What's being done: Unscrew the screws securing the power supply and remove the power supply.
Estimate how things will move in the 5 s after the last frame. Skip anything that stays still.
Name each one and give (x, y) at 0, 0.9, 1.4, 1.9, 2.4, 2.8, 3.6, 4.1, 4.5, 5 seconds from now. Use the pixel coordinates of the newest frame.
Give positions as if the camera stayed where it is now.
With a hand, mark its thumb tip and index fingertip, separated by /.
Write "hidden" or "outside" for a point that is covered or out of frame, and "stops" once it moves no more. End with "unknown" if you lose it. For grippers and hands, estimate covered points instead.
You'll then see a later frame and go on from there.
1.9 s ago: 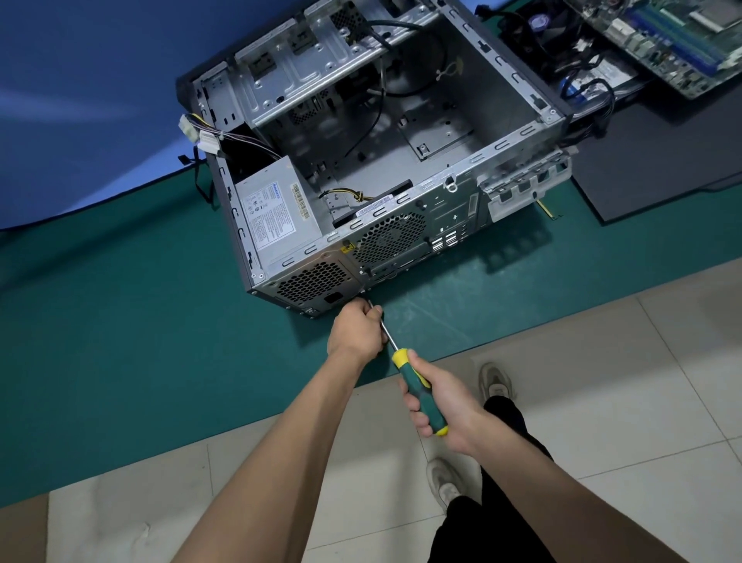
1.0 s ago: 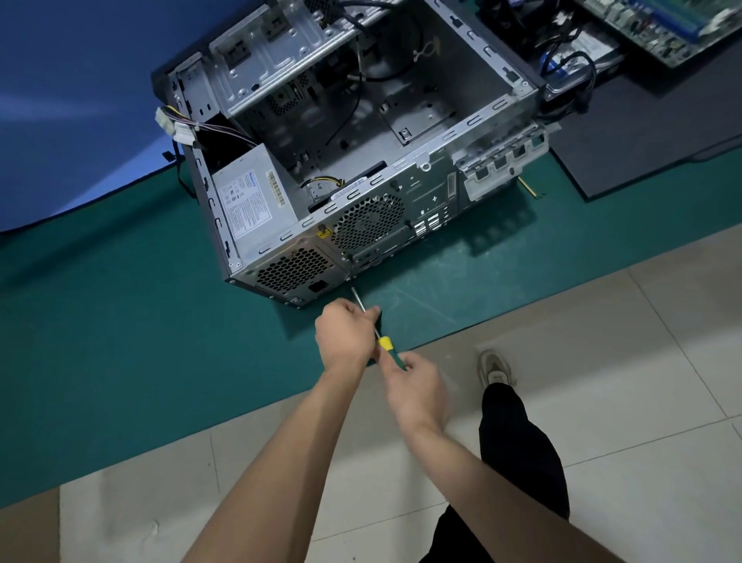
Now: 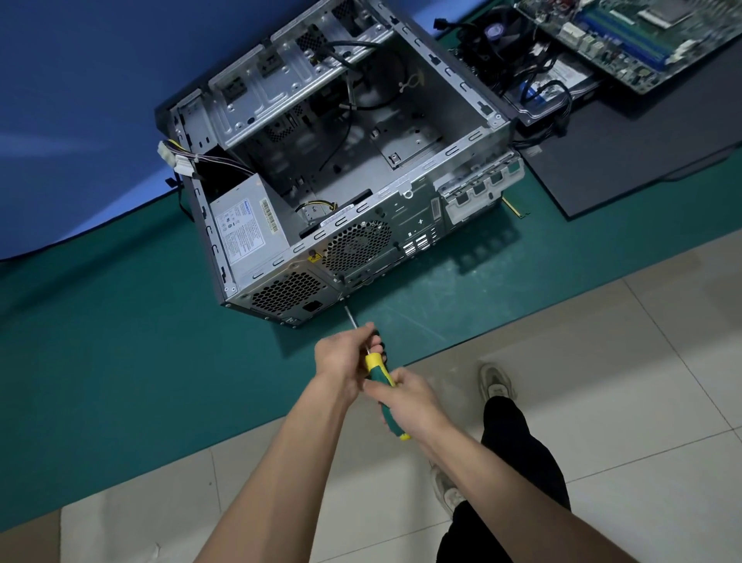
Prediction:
green and yellow screwdriver: (374, 363) (370, 365) (371, 366) (370, 364) (390, 355) (431, 331) outside outside (511, 7) (470, 84)
small silver screw: (344, 300) (343, 301) (343, 303) (343, 302) (346, 301) (349, 300) outside (446, 38) (460, 59) hidden
left hand: (372, 331)/(373, 336) (370, 343)/(366, 343) (364, 345)/(369, 347) (359, 341)/(367, 341) (348, 303)/(351, 308) (341, 301)/(354, 304) outside outside (463, 16)/(468, 25) (431, 8)/(430, 9)
right hand: (359, 379)/(379, 390) (360, 369)/(366, 391) (378, 364)/(358, 398) (368, 370)/(356, 390) (388, 363)/(402, 357) (429, 340)/(456, 347) outside outside (471, 41)/(473, 38) (450, 88)/(451, 96)

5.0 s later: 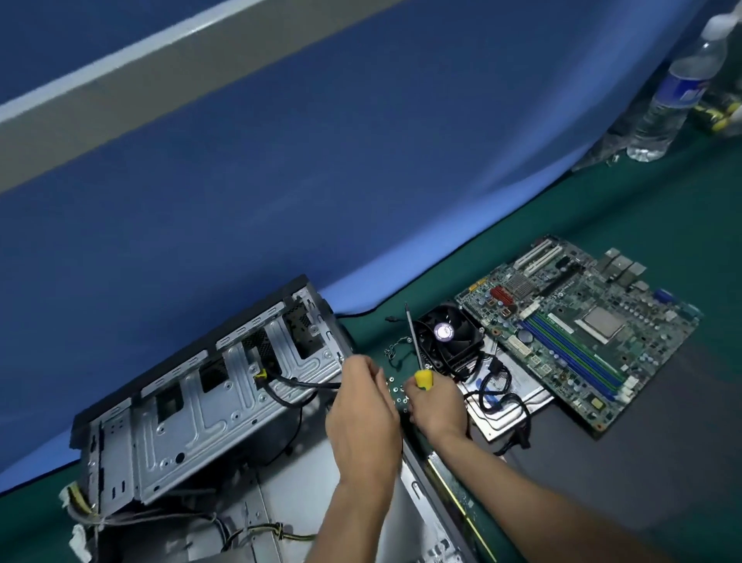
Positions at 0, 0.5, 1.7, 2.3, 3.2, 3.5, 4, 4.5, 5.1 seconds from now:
green and yellow screwdriver: (424, 378) (410, 374) outside outside outside outside outside outside outside
left hand: (376, 366)/(375, 377) (367, 368)/(364, 384) outside outside outside outside outside outside outside
right hand: (405, 380)/(406, 393) (403, 373)/(407, 378) outside outside outside outside outside outside outside

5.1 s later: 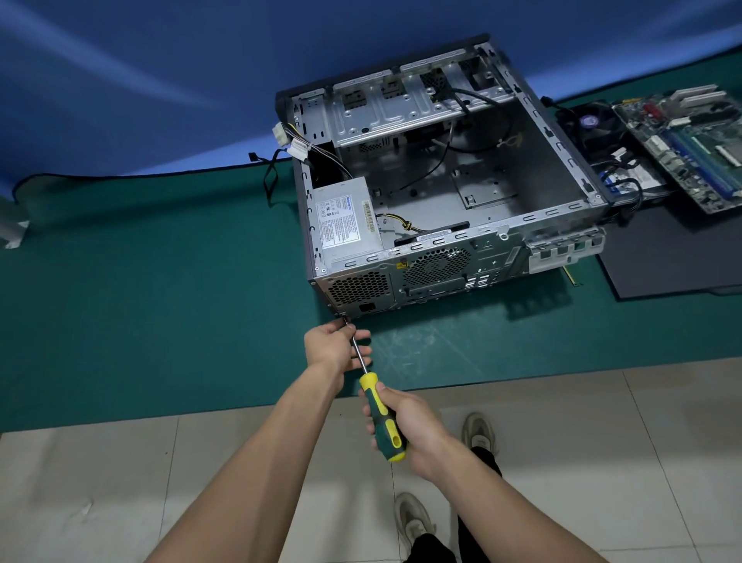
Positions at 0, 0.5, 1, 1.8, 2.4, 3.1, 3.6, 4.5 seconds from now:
green and yellow screwdriver: (370, 382) (352, 384) (350, 392) (351, 388) (365, 386) (359, 386) stops
left hand: (351, 327)/(351, 321) (349, 326)/(357, 332) (351, 330)/(365, 344) (348, 334)/(360, 348) (362, 345)/(361, 349) (354, 343)/(360, 350) stops
right hand: (372, 385)/(352, 397) (360, 371)/(343, 405) (355, 371)/(337, 414) (342, 395)/(331, 410) (348, 394)/(362, 402) (354, 392)/(350, 404) (347, 387)/(348, 403) (347, 381)/(337, 404)

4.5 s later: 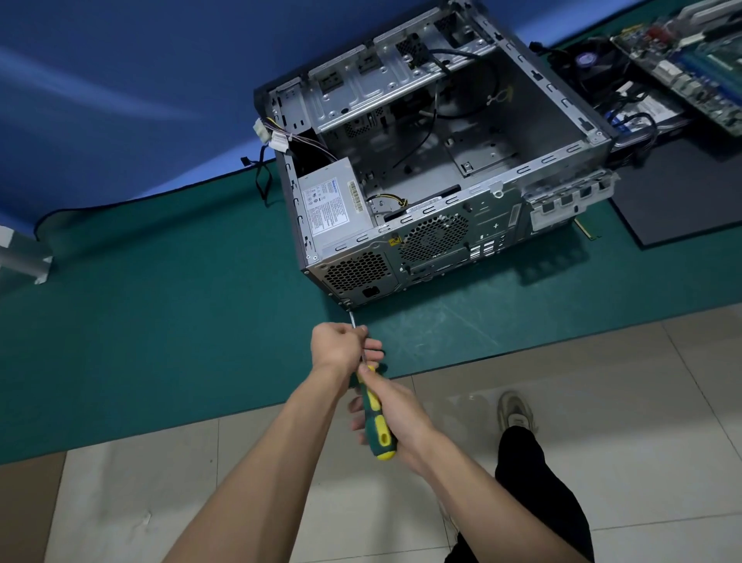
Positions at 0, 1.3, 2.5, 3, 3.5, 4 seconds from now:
green and yellow screwdriver: (369, 374) (400, 360) (592, 38) (678, 45) (551, 110) (543, 114)
small silver screw: (349, 308) hidden (509, 84) hidden hidden hidden
left hand: (362, 329)/(368, 337) (351, 310)/(352, 308) (504, 74)/(499, 90) (541, 24)/(534, 50) (522, 38)/(520, 66) (522, 42)/(510, 80)
right hand: (356, 368)/(349, 392) (389, 366)/(408, 367) (506, 81)/(523, 85) (625, 71)/(637, 71) (540, 113)/(540, 124) (534, 118)/(537, 129)

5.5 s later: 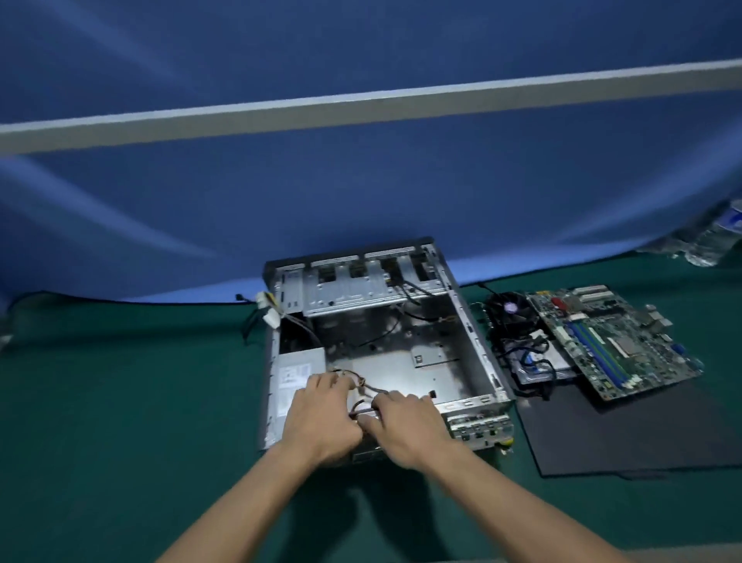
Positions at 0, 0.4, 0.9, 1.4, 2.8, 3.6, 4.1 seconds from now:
grey power supply with cables: (300, 381) (305, 379) (300, 366) (302, 361) (333, 357) (330, 338) (391, 291)
left hand: (352, 417)/(357, 379) (304, 433)/(341, 388) (317, 413)/(332, 368) (309, 394)/(320, 355) (290, 373)/(298, 335) (283, 359)/(268, 313) (327, 299)/(328, 302)
right hand: (361, 410)/(376, 403) (357, 406)/(377, 404) (355, 402)/(380, 408) (352, 400)/(384, 406) (306, 343)/(355, 330) (315, 326)/(326, 272) (388, 291)/(363, 217)

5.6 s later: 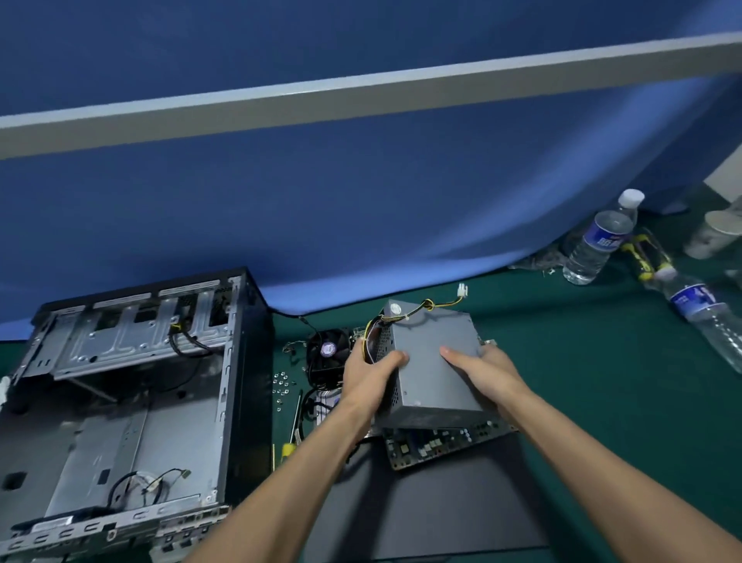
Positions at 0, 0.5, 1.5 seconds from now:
grey power supply with cables: (432, 366) (447, 371) (438, 375)
left hand: (408, 355)/(395, 340) (412, 358)/(408, 364) (254, 410)/(246, 439)
right hand: (436, 351)/(446, 355) (459, 359)/(478, 353) (383, 394)/(384, 409)

